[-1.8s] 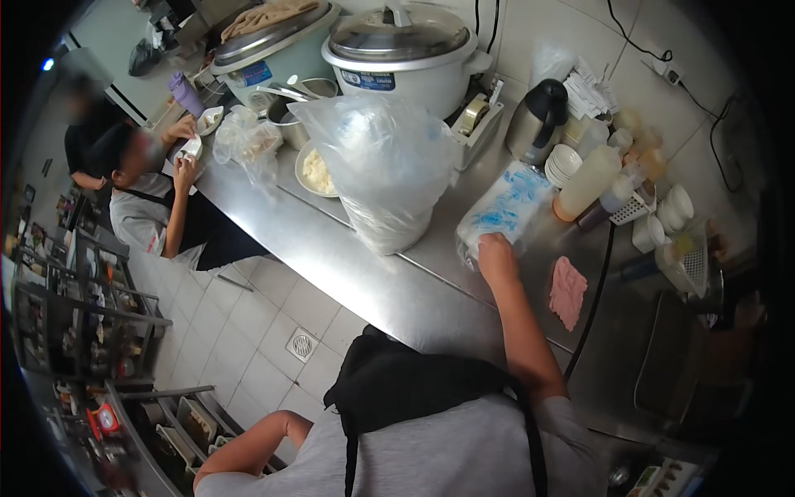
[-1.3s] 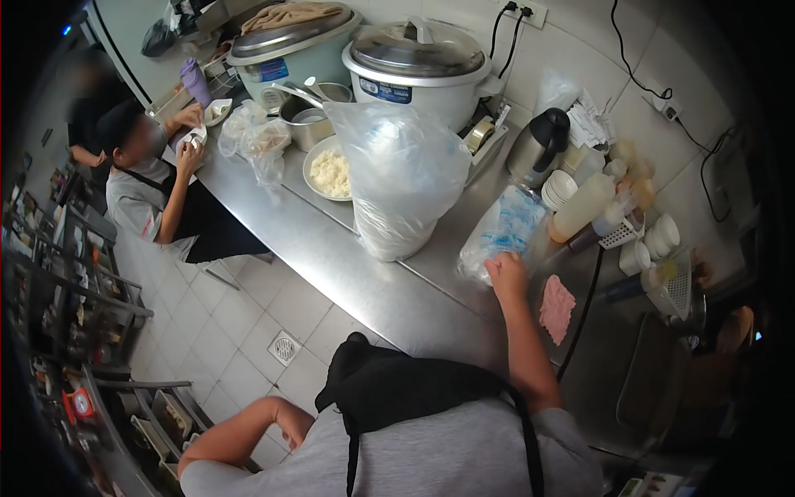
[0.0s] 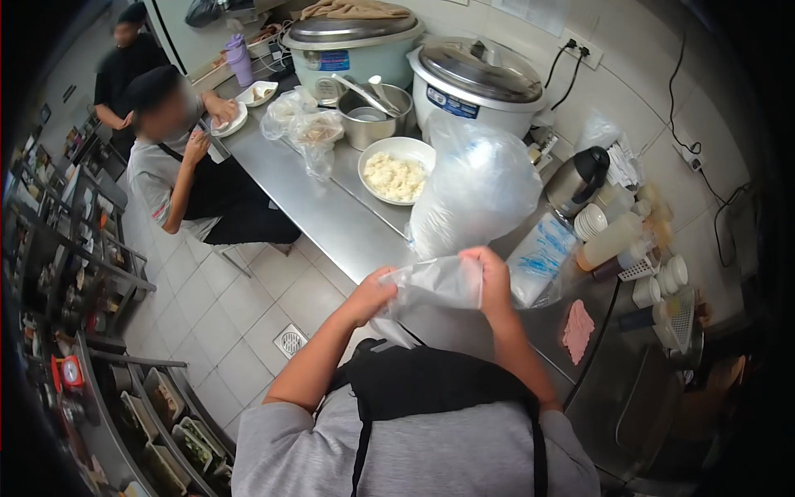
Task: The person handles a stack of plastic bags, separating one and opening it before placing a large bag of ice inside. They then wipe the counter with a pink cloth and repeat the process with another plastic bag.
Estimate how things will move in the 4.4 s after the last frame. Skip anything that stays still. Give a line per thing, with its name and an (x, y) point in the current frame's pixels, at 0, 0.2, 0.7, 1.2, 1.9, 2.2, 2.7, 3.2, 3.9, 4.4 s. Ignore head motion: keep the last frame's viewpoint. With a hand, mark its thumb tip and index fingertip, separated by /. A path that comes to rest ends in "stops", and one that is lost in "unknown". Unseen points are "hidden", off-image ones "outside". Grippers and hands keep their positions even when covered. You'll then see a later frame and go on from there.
clear plastic bag with blue print: (432, 288) (392, 277) (306, 225) (316, 239) (348, 245) (340, 233) (389, 278) (454, 227) (479, 104) (449, 127)
left hand: (399, 284)/(404, 280) (388, 298)/(394, 293) (325, 238)/(352, 235) (320, 262)/(350, 268) (321, 239)/(326, 246) (331, 233)/(336, 240) (371, 287)/(379, 265) (413, 160)/(434, 183) (426, 90)/(463, 92) (442, 154)/(454, 165)
right hand: (460, 265)/(459, 258) (390, 244)/(382, 214) (381, 246)/(375, 246) (370, 252)/(372, 257) (390, 244)/(400, 248) (365, 269)/(376, 229) (410, 282)/(416, 271) (558, 223)/(531, 228) (568, 152)/(550, 136) (516, 174)/(503, 174)

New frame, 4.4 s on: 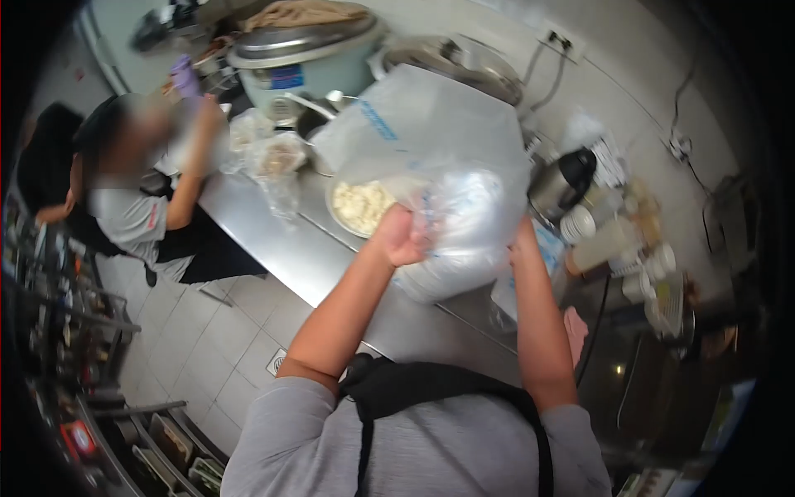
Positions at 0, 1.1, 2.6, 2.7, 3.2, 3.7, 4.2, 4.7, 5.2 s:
large bag of ice: (457, 236) (457, 236) (451, 244) (455, 247) (447, 248) (446, 264) (450, 266) (449, 267) (455, 262)
clear plastic bag with blue print: (429, 155) (474, 220) (430, 240) (433, 244) (427, 244) (425, 266) (430, 270) (430, 265) (434, 264)
left hand: (424, 194)/(441, 209) (399, 241)/(405, 241) (370, 238)/(387, 246) (369, 244)/(386, 252) (375, 264)/(389, 269) (383, 247)/(388, 256) (387, 277)/(391, 280) (390, 253)/(393, 258) (392, 258)/(397, 267)
right hand: (505, 201)/(491, 199) (558, 189)/(566, 178) (435, 233)/(472, 214) (449, 244)/(481, 221) (426, 207)/(458, 187) (420, 263)/(441, 229) (440, 254)/(451, 215) (411, 228)/(433, 223) (458, 251)/(468, 211)

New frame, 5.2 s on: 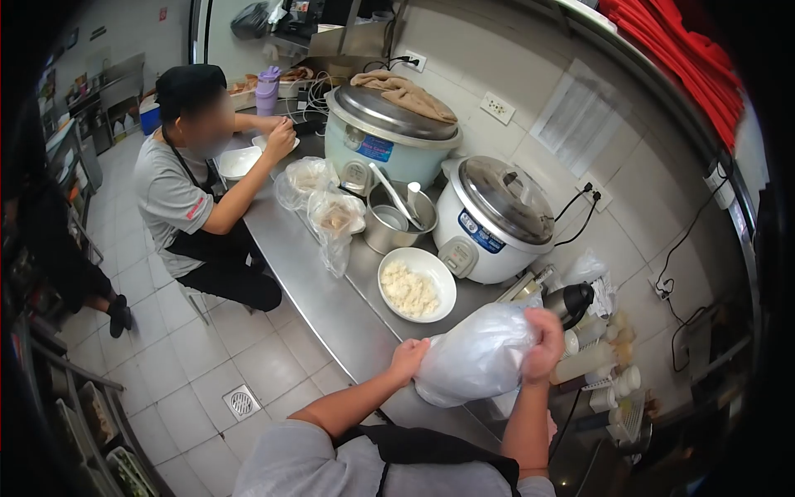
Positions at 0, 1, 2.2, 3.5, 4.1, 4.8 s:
pink cloth: (551, 427) (551, 427) (551, 427) (551, 427) (559, 410) (550, 424)
large bag of ice: (476, 355) (477, 356) (481, 358) (503, 348) (506, 332) (506, 332)
clear plastic bag with blue print: (478, 352) (479, 353) (484, 353) (504, 345) (507, 328) (507, 328)
left hand: (427, 341)/(426, 349) (427, 342)/(422, 350) (423, 339)/(423, 348) (473, 385)/(467, 335) (418, 386)/(425, 371) (421, 391)/(425, 381)
right hand: (529, 342)/(535, 319) (513, 334)/(522, 324) (507, 325)/(522, 313) (492, 361)/(484, 359) (550, 409)/(551, 405) (541, 430)/(545, 425)

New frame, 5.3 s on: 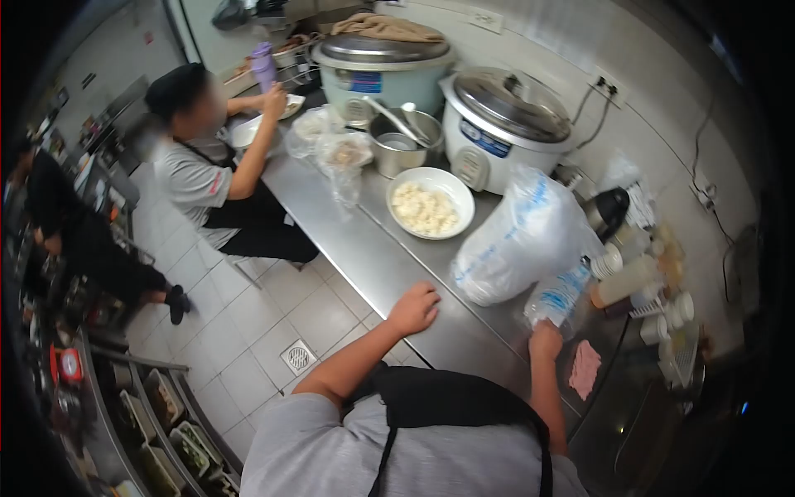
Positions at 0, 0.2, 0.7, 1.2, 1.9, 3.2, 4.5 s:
pack of blue-printed plastic bags: (558, 297) (559, 298) (550, 305) (546, 313) (539, 309) (551, 302) (551, 302)
clear plastic bag with blue print: hidden hidden hidden hidden (500, 324) (465, 323) (359, 285)
left hand: (435, 310)/(437, 300) (434, 311)/(437, 301) (512, 367)/(531, 343) (526, 350)/(528, 334) (494, 331)/(495, 318) (457, 330)/(466, 340) (357, 274)/(380, 272)
right hand: (536, 330)/(541, 324) (541, 329)/(546, 329) (540, 338)/(543, 334) (517, 360)/(526, 354) (491, 345)/(509, 326) (455, 369)/(456, 371) (499, 328)/(499, 306)

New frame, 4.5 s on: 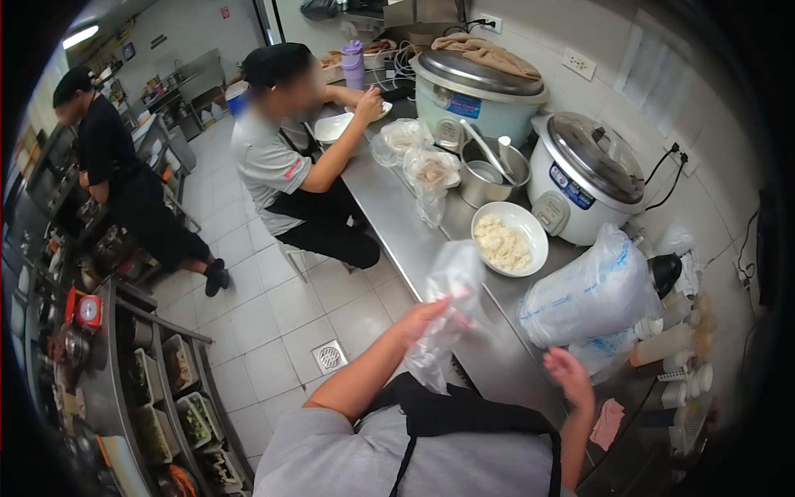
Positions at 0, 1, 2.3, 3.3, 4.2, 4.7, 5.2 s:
clear plastic bag with blue print: (445, 311) (456, 304) (496, 318) hidden (481, 328) (536, 358) (593, 330)
left hand: (447, 301)/(466, 302) (454, 299)/(442, 278) (457, 302)/(454, 306) unknown
right hand: (559, 372)/(560, 351) (483, 317)/(483, 321) (530, 328)/(531, 333) unknown

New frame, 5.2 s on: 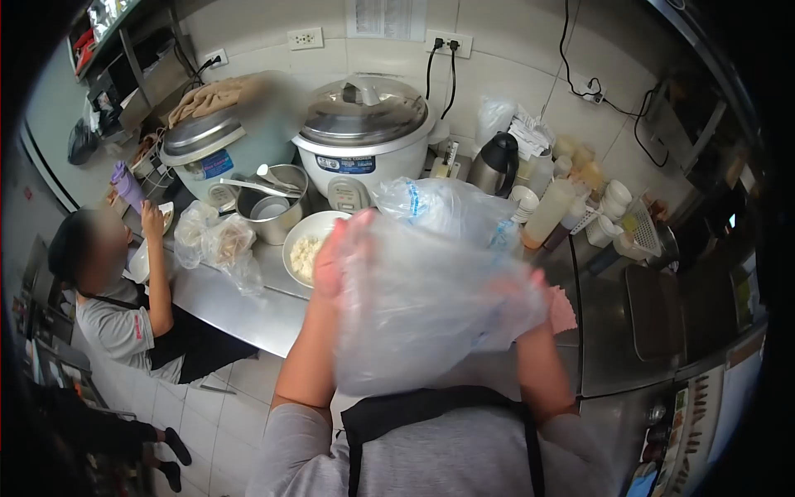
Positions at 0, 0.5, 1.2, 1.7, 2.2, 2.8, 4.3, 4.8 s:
large bag of ice: (445, 224) (445, 224) (445, 224) (423, 248) (423, 243) (380, 257) (357, 292) (360, 298)
clear plastic bag with blue print: (447, 211) (447, 211) (447, 211) (430, 267) hidden hidden hidden hidden
clear plastic bag with blue print: (429, 302) (435, 189) (437, 240) (433, 240) (432, 236) (398, 249) (377, 273) (372, 271)
left hand: (332, 219)/(359, 218) (388, 229)/(404, 228) (383, 259)/(393, 255) (378, 294)/(384, 287) (379, 287)/(375, 285) (372, 293)/(370, 288) (334, 290)/(343, 298) (350, 311)/(359, 316)
right hand: (523, 276)/(502, 274) (475, 196)/(457, 197) (453, 240)/(441, 238) (458, 273)/(448, 266) (447, 262)/(443, 259) (386, 198)/(401, 187) (380, 251)/(395, 233) (364, 224)/(373, 176)

